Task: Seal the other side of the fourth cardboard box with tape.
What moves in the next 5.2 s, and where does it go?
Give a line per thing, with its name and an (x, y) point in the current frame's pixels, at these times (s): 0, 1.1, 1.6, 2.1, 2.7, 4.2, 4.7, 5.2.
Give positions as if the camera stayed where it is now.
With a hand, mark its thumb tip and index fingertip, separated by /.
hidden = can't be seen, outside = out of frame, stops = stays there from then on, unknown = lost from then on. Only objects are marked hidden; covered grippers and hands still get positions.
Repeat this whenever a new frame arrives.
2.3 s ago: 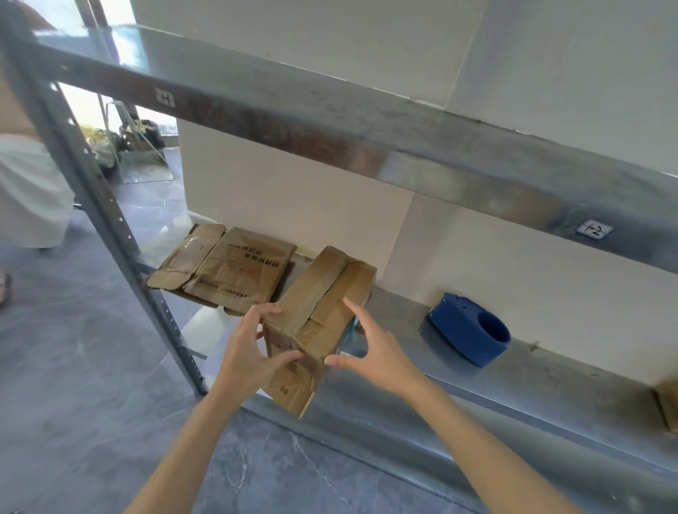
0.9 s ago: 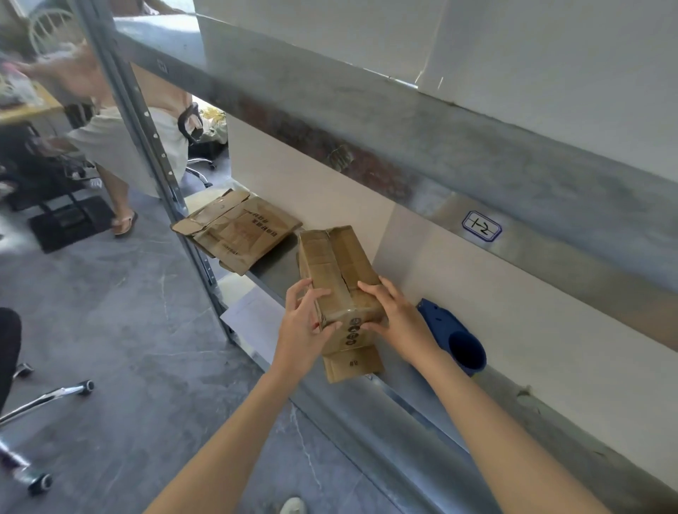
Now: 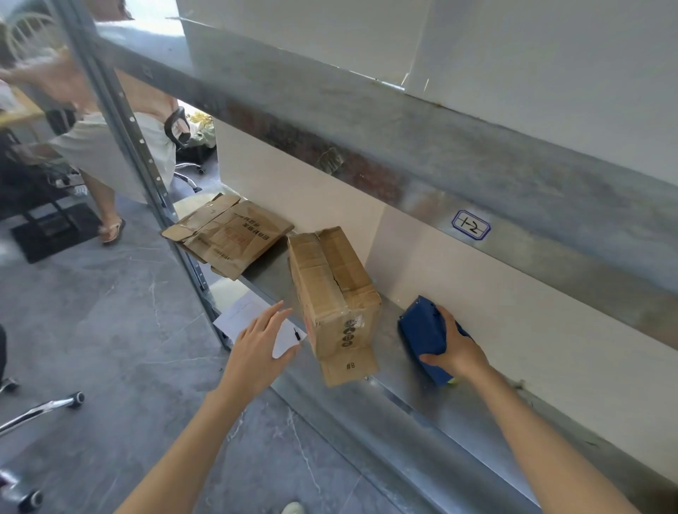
blue tape dispenser: (429, 337) (443, 320) (381, 320) (378, 328) (429, 342) (430, 338) (435, 324) (433, 320)
left hand: (299, 342)/(289, 308) (336, 291)/(340, 264) (320, 305)/(347, 293) (295, 308)/(306, 297) (306, 324)/(318, 304) (314, 310)/(325, 304) (323, 308)/(330, 304) (321, 318)/(327, 305)
right hand: (420, 354)/(439, 306) (434, 338)/(439, 286) (378, 350)/(365, 292) (384, 347)/(365, 293) (426, 360)/(411, 309) (426, 351)/(415, 298) (432, 338)/(422, 287) (429, 336)/(418, 286)

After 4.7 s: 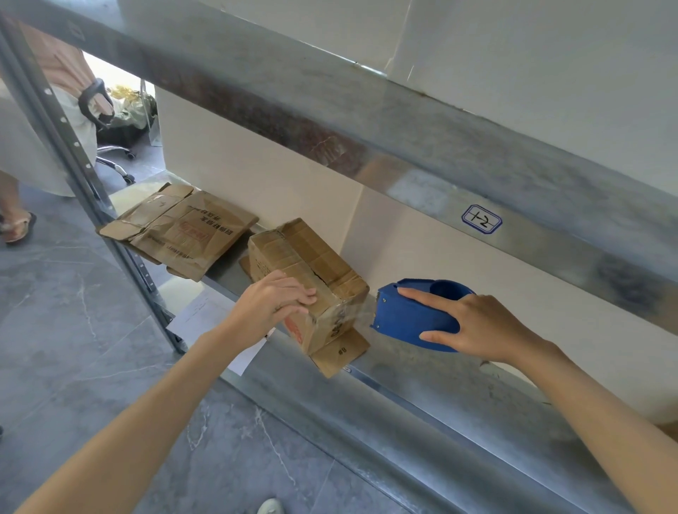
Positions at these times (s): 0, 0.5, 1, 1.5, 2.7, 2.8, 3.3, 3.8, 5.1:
cardboard box with blue note: (309, 288) (309, 287) (309, 284) (311, 298) (315, 295) stops
blue tape dispenser: (422, 314) (419, 309) (421, 304) (406, 321) (406, 311) (404, 314) (392, 320) (392, 324) (408, 323)
left hand: (309, 306)/(314, 301) (305, 317)/(310, 303) (335, 332)/(332, 300) (307, 336)/(319, 310) (308, 336)/(321, 307) (307, 335)/(321, 307) (312, 333)/(323, 306) (321, 332)/(323, 301) (313, 321)/(313, 298)
right hand: (421, 328)/(411, 279) (416, 325)/(406, 277) (417, 321)/(403, 273) (407, 334)/(390, 292) (394, 321)/(385, 272) (395, 321)/(385, 273) (383, 324)/(388, 287) (388, 324)/(395, 293) (343, 315)/(335, 290)

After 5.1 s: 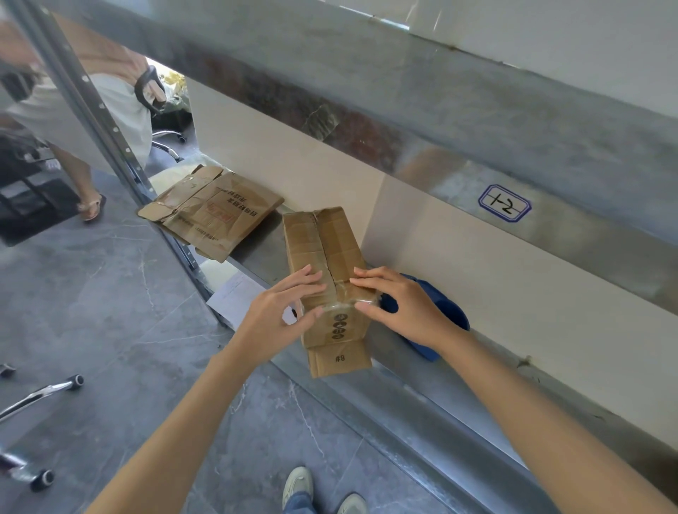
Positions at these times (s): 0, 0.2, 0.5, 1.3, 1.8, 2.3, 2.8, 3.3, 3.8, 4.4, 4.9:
cardboard box with blue note: (328, 283) (328, 282) (329, 284) (328, 284) (327, 286) (328, 280) (313, 262) (312, 256) (311, 256) (309, 258) (314, 264)
left hand: (324, 309)/(326, 285) (315, 304)/(326, 289) (315, 301)/(325, 288) (297, 306)/(322, 290) (306, 306)/(322, 290) (287, 286)/(308, 255) (290, 266)/(291, 219) (297, 268)/(301, 198) (295, 272)/(301, 208) (289, 269)/(300, 223) (270, 277)/(271, 222)
right hand: (357, 304)/(351, 277) (354, 296)/(348, 284) (364, 284)/(351, 281) (376, 291)/(354, 275) (357, 291)/(352, 278) (357, 304)/(355, 262) (380, 267)/(378, 241) (305, 279)/(372, 236) (306, 281)/(373, 237) (307, 284)/(348, 247) (329, 309)/(379, 272)

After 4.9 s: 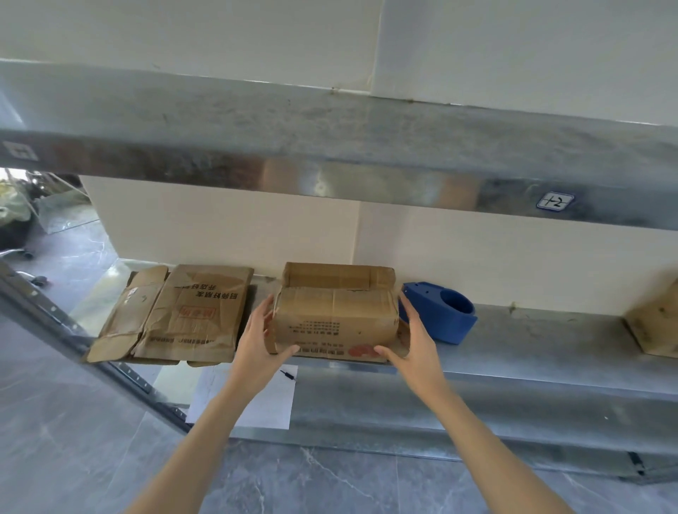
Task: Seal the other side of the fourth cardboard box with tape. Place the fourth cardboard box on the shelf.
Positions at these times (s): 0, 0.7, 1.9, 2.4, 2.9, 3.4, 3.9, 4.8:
cardboard box with blue note: (337, 314) (332, 297) (328, 314) (325, 312) (327, 307) (337, 290) (445, 282) (559, 318)
left hand: (298, 348)/(274, 295) (293, 335)/(271, 290) (302, 364)/(258, 297) (303, 364)/(255, 295) (288, 344)/(264, 290) (294, 305)/(265, 263) (430, 281)/(416, 231) (597, 327)/(577, 285)
right hand: (371, 347)/(400, 293) (367, 340)/(395, 285) (370, 287)/(380, 293) (362, 295)/(380, 277) (358, 324)/(384, 277) (381, 300)/(404, 261) (540, 287)/(561, 252) outside

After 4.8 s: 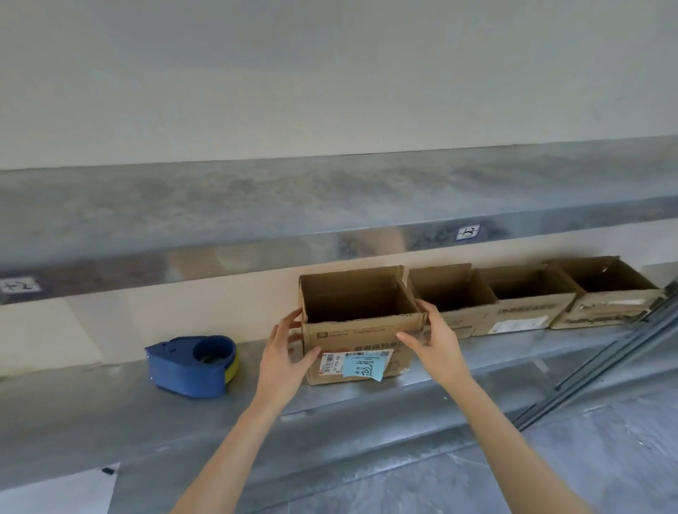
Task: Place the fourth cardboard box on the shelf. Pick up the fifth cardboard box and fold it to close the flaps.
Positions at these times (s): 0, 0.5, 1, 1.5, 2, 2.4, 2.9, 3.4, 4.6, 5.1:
left hand: (320, 348)/(299, 310) (324, 348)/(306, 311) (295, 341)/(280, 306) (45, 399)/(10, 358) outside outside outside outside outside outside
right hand: (398, 335)/(413, 301) (409, 324)/(422, 294) (387, 304)/(391, 279) (155, 334)/(157, 299) outside outside outside outside (4, 389)/(44, 347) (12, 374)/(37, 365)

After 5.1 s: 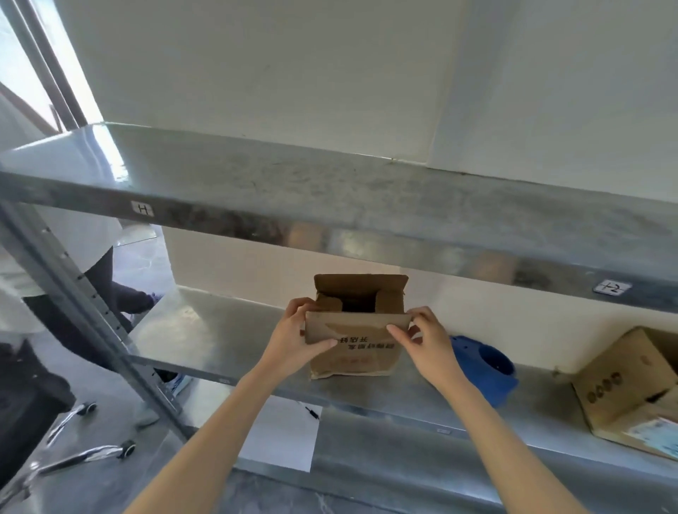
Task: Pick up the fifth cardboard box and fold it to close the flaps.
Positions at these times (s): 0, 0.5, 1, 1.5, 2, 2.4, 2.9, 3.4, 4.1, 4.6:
small printed cardboard box: (358, 329) (355, 326) (352, 332) (361, 341) (362, 339) (373, 339) (352, 336) (379, 341) (365, 341) (340, 332)
left hand: (337, 338)/(322, 310) (326, 310)/(309, 282) (323, 317)/(321, 299) (331, 325)/(329, 310) (333, 325)/(330, 312) (345, 322)/(342, 309) (325, 317)/(322, 299) (350, 325)/(346, 311) (340, 324)/(337, 310) (314, 315)/(311, 298)
right hand: (388, 326)/(398, 325) (389, 310)/(417, 281) (388, 319)/(387, 304) (397, 330)/(395, 314) (400, 331)/(395, 317) (412, 330)/(408, 315) (386, 329)/(384, 312) (410, 331)/(409, 316) (396, 335)/(397, 320) (374, 326)/(372, 310)

